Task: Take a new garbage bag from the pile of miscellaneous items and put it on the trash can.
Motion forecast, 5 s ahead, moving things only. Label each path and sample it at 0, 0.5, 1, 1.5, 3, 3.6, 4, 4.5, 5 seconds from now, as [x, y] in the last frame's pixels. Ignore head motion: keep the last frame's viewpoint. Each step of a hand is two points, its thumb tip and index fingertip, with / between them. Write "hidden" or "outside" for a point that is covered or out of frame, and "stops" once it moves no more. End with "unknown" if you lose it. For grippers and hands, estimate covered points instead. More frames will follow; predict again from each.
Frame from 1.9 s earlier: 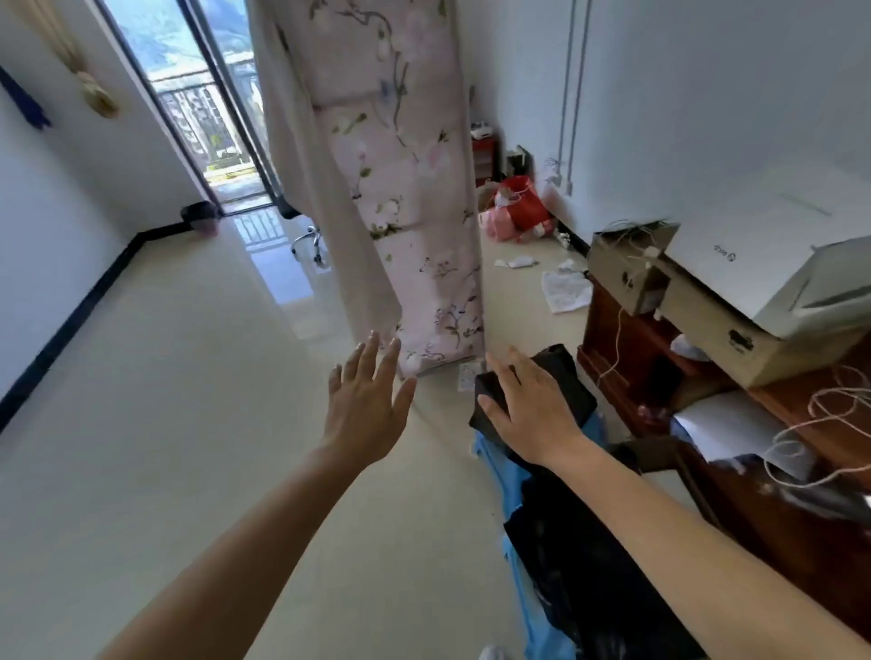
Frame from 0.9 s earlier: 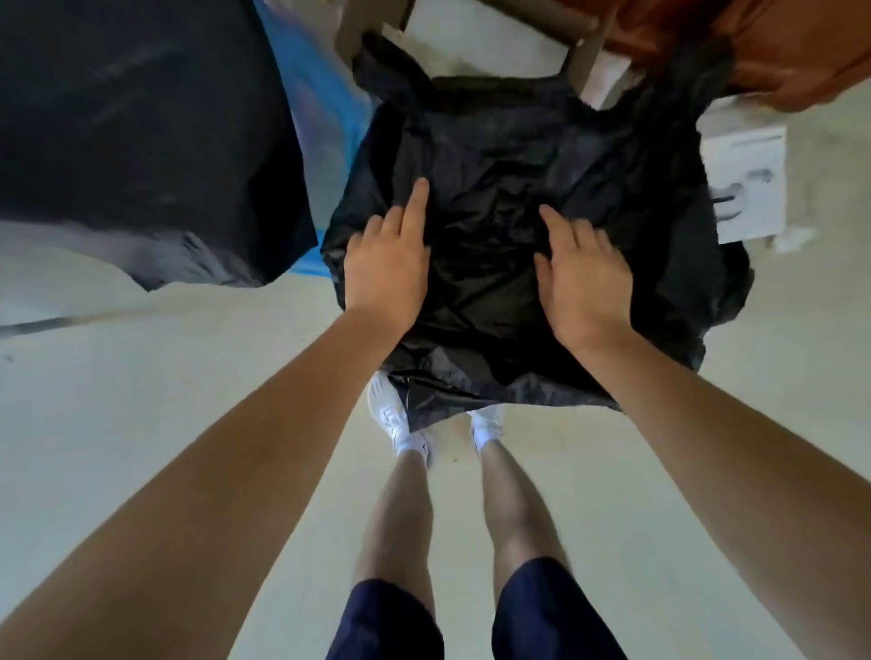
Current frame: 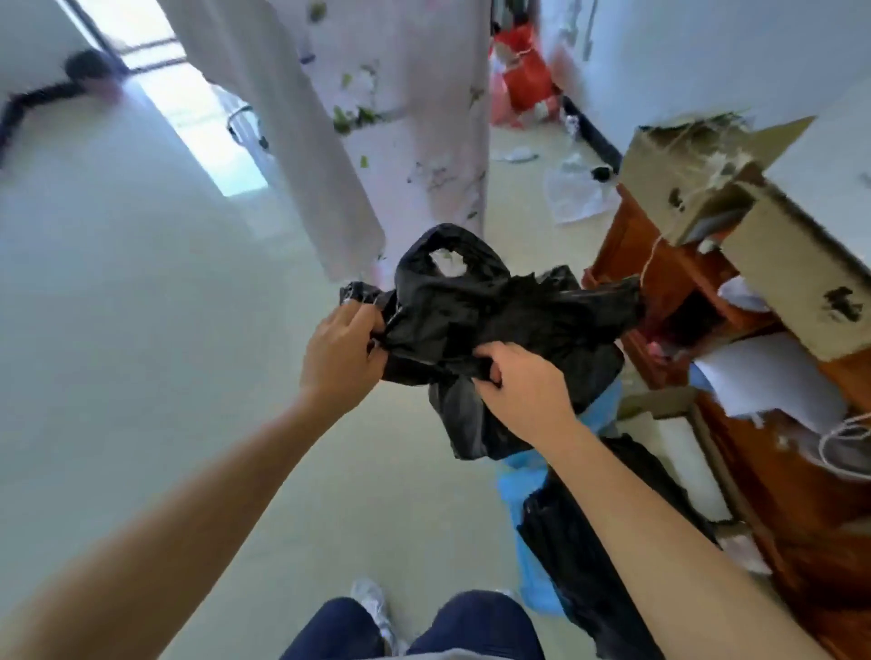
empty black garbage bag: [470, 327] outside outside outside hidden hidden hidden hidden hidden
left hand: [367, 353]/[371, 335] outside unknown
right hand: [475, 378]/[477, 345] outside outside unknown

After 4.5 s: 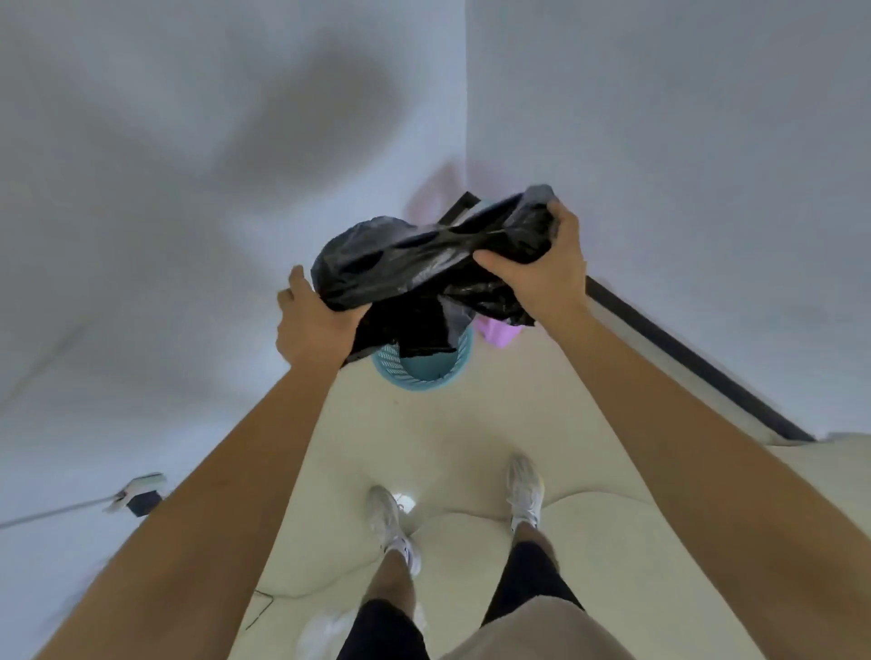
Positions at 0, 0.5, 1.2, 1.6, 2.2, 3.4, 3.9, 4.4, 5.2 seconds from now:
empty black garbage bag: [429, 269] [424, 345] [420, 341] [420, 353] [410, 370] [415, 341] [414, 346] [413, 326] [413, 330]
left hand: [363, 295]/[302, 270] [396, 367]/[392, 355] [405, 351]/[406, 337] [407, 373]/[407, 370] [397, 360]/[394, 346] [373, 329]/[375, 328] [374, 336]/[347, 329] [372, 337]/[368, 335] [372, 358]/[375, 359]
right hand: [481, 253]/[540, 211] [453, 369]/[443, 354] [427, 353]/[426, 352] [433, 357]/[432, 346] [431, 368]/[427, 362] [444, 314]/[447, 324] [442, 304]/[457, 294] [459, 320]/[472, 320] [454, 333]/[452, 338]

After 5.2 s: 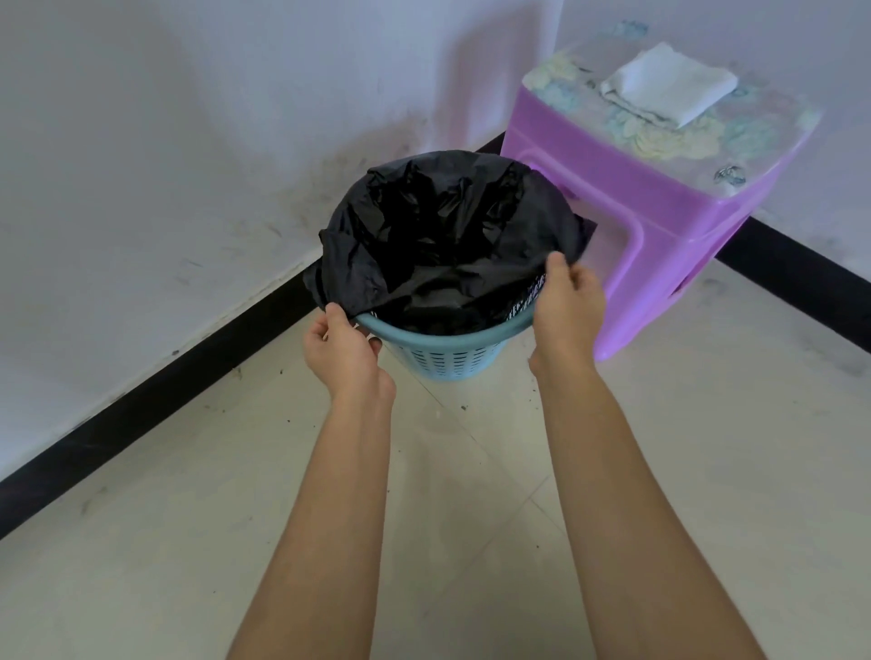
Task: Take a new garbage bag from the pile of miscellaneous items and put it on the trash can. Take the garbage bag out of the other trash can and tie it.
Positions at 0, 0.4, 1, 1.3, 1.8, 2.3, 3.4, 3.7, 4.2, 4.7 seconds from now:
empty black garbage bag: [446, 242] [451, 246] [451, 256] [445, 267] [446, 291] [438, 290] [438, 290] [438, 290] [438, 290] hidden
left hand: [335, 311]/[344, 313] [335, 339]/[341, 343] [311, 268]/[293, 288] [356, 270]/[341, 234] [359, 249]/[294, 203] [373, 233]/[378, 210] outside unknown
right hand: [553, 255]/[546, 267] [567, 315]/[558, 312] [595, 282]/[605, 268] [527, 271]/[551, 239] [558, 247]/[607, 193] [490, 252]/[473, 228] outside unknown

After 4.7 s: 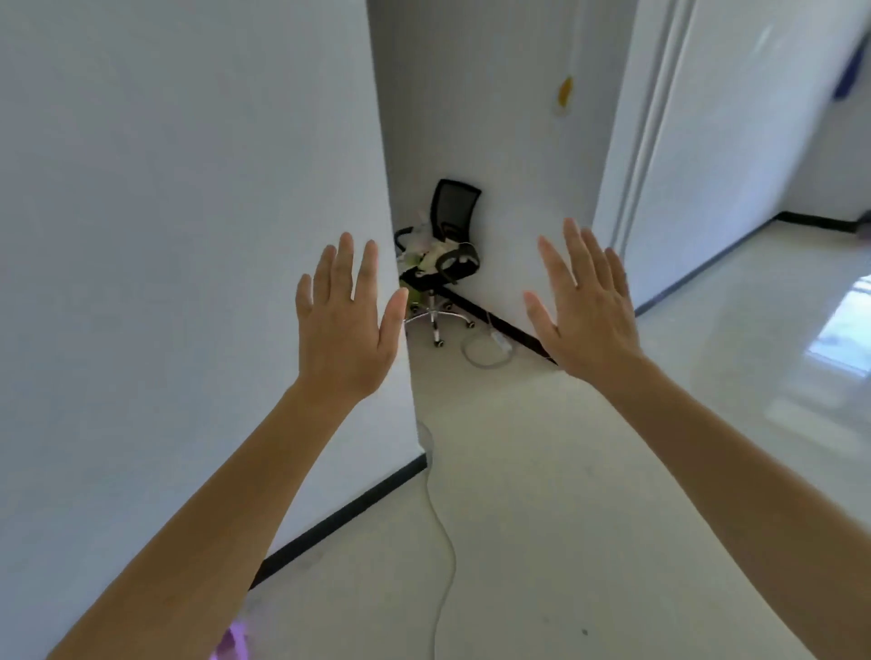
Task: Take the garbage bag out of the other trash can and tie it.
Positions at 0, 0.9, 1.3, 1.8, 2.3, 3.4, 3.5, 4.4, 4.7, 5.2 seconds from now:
left hand: [399, 291]/[371, 251] [811, 162]/[801, 134] outside outside outside outside outside outside outside outside
right hand: [531, 294]/[549, 243] outside outside outside outside outside outside outside outside outside

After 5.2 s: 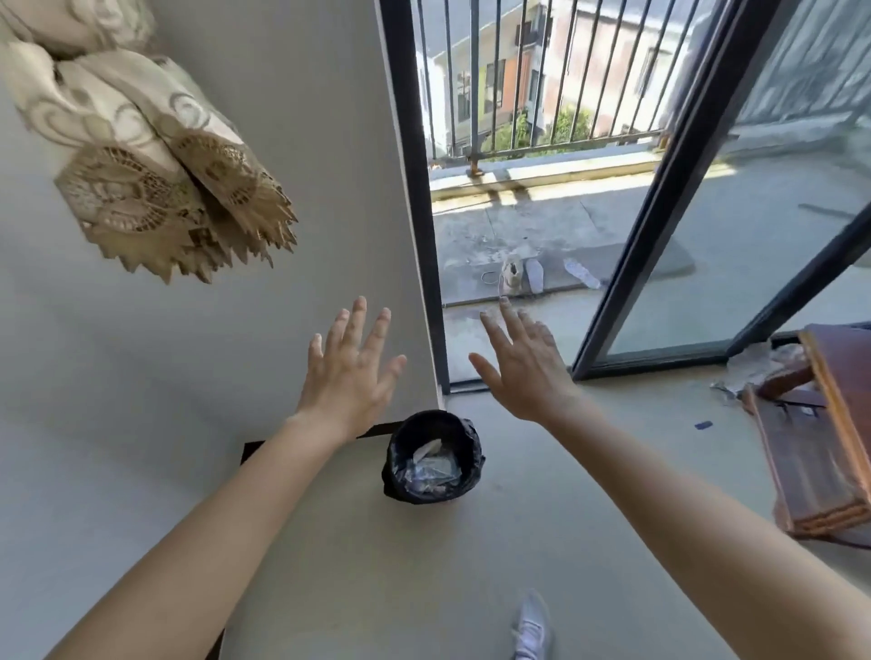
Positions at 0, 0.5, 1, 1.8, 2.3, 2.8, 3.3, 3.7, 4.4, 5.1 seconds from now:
black garbage bag with trash: [433, 457] [433, 457] [435, 456] [429, 453] [438, 447] [448, 445] [450, 441] [450, 441] [446, 441] [445, 452]
left hand: [400, 355]/[381, 306] [408, 401]/[397, 378] [393, 449]/[385, 444] [388, 441]/[388, 447] [425, 442]/[427, 429] [408, 431]/[406, 427] [409, 428]/[402, 420] [393, 442]/[399, 439] [421, 434]/[417, 429] [388, 426]/[397, 431]
right hand: [474, 354]/[487, 310] [460, 408]/[472, 384] [475, 442]/[492, 437] [456, 442]/[455, 444] [455, 439]/[462, 442] [481, 425]/[502, 430] [481, 411]/[492, 400] [480, 435]/[506, 420] [450, 439]/[462, 428] [474, 427]/[469, 429]

